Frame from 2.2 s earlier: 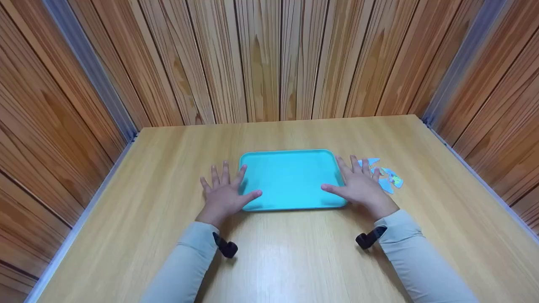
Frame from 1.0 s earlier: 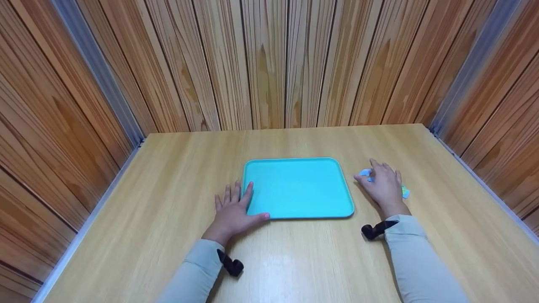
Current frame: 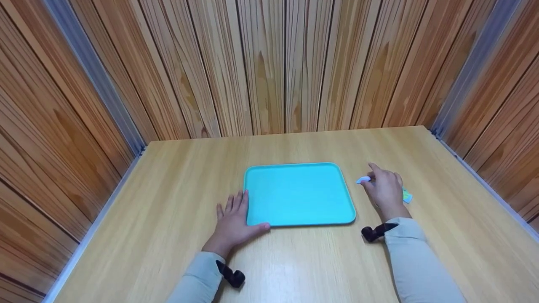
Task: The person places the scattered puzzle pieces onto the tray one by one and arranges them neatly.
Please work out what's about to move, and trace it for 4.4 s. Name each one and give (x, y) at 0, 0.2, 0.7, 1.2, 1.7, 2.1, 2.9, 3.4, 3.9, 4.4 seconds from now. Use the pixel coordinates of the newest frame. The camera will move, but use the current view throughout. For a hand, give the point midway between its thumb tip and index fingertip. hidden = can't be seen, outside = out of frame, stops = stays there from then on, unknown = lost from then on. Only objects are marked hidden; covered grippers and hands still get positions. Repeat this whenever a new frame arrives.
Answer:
light blue puzzle piece with white patch: (364, 179) (361, 179) (350, 175) (337, 173) (323, 176) (312, 178) (288, 181) (274, 184) (267, 184) (264, 185)
right hand: (370, 173) (368, 172) (358, 168) (342, 166) (328, 168) (317, 169) (293, 172) (277, 175) (271, 176) (269, 177)

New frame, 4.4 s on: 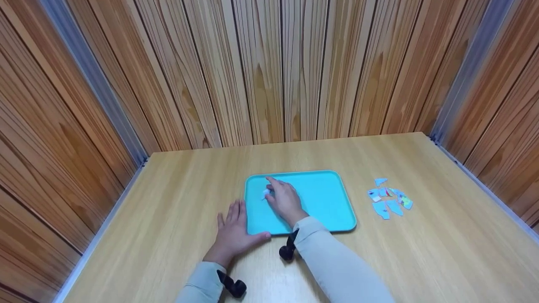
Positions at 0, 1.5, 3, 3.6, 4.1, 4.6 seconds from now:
right hand: (269, 186) (318, 168) (382, 179) stops

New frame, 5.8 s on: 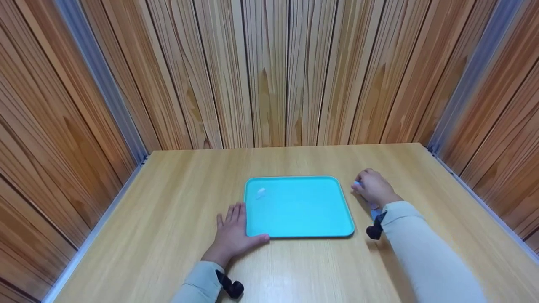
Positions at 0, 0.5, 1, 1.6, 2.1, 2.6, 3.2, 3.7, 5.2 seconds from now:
triangular light blue puzzle piece: (356, 183) (337, 183) (323, 185) (310, 189) (298, 192) (294, 192) (292, 193) (280, 192) (275, 191)
right hand: (358, 184) (338, 183) (323, 186) (310, 190) (298, 193) (294, 191) (296, 192) (286, 191) (303, 184)

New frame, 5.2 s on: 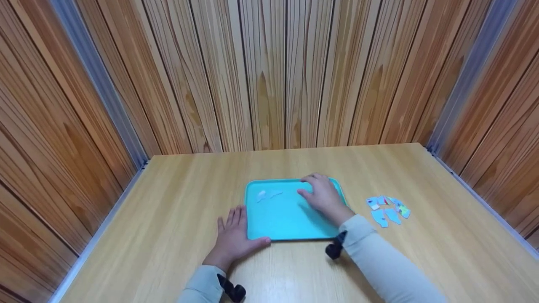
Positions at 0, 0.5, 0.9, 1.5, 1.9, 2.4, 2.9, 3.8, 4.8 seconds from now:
blue puzzle piece with red patch: (382, 200) (382, 200) (382, 200) (382, 200) (382, 200) (380, 200) (378, 198) (340, 197) (314, 195)
right hand: (303, 186) (341, 191) (372, 193) (387, 198) (387, 198) (387, 197) (384, 194) (346, 192) (319, 189)

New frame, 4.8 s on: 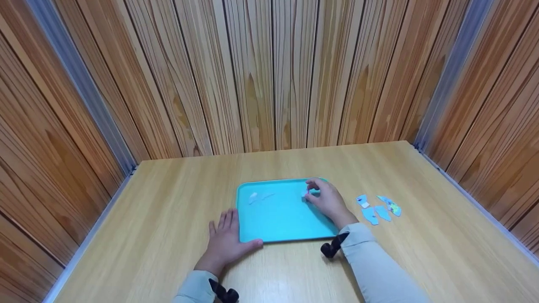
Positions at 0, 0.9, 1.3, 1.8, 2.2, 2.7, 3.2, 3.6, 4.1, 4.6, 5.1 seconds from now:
blue puzzle piece with red patch: (305, 195) (286, 196) (283, 196) stops
right hand: (310, 189) (291, 193) (287, 195) (286, 194) (284, 193) (284, 193) (283, 192) (292, 192) (328, 187) (360, 190) (364, 195)

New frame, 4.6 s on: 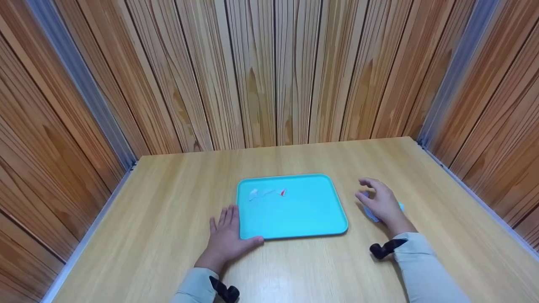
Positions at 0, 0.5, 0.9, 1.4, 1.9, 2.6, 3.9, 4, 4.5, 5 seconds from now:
blue puzzle piece with white and dark markings: (365, 194) (365, 194) (365, 194) (365, 198) (365, 197) (357, 192) (309, 188) (307, 189) (302, 193) (296, 192)
right hand: (362, 187) (366, 193) (368, 193) (369, 193) (369, 194) (358, 190) (310, 188) (308, 188) (303, 193) (297, 192)

